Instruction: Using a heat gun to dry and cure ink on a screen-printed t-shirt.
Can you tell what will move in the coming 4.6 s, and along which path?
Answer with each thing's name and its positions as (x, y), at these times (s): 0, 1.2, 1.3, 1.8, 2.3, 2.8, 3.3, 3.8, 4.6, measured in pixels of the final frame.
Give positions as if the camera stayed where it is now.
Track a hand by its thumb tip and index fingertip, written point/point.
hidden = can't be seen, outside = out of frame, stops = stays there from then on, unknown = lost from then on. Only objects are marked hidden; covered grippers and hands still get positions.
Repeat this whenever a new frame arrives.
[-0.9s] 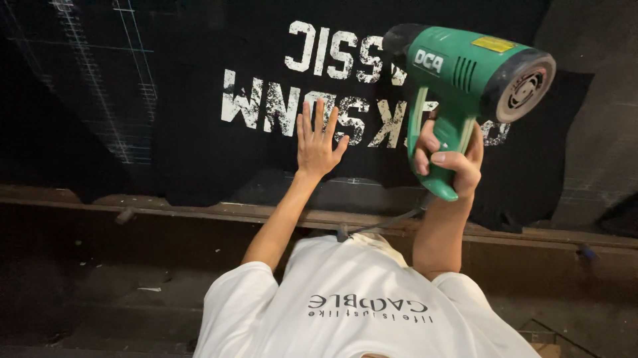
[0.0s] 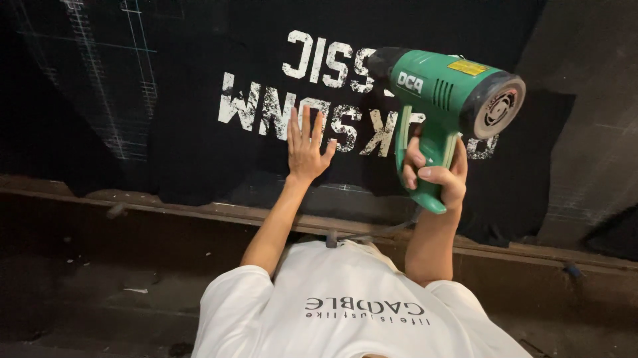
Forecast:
green heat gun: (445, 102) (410, 119) (406, 119) (401, 130) (397, 135) (411, 116) (398, 100) (374, 95) (380, 127)
left hand: (336, 138)/(322, 111) (288, 114)/(273, 86) (274, 108)/(259, 79) (234, 90)/(211, 59) (238, 91)/(219, 59) stops
right hand: (418, 170)/(423, 125) (381, 180)/(389, 142) (376, 180)/(385, 142) (367, 185)/(378, 149) (363, 191)/(374, 152) (371, 177)/(382, 135) (363, 163)/(371, 121) (345, 159)/(353, 108) (348, 185)/(357, 146)

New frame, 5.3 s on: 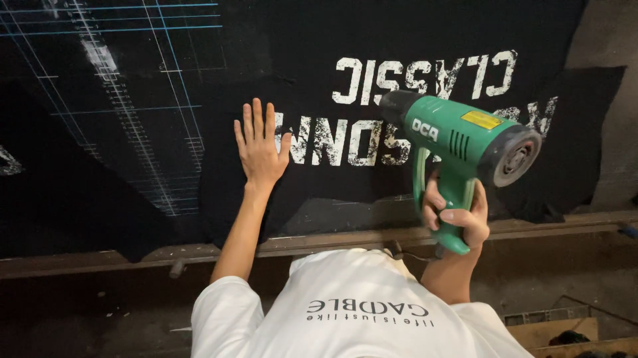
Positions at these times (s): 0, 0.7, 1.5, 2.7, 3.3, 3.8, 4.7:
green heat gun: (460, 152) (473, 118) (447, 142) (409, 154) (418, 165) (437, 149) (427, 123)
right hand: (440, 212)/(446, 165) (446, 185)/(450, 133) (429, 203)/(429, 153) (400, 222)/(386, 179) (415, 223)/(414, 169) (428, 208)/(436, 161) (417, 183)/(406, 137)

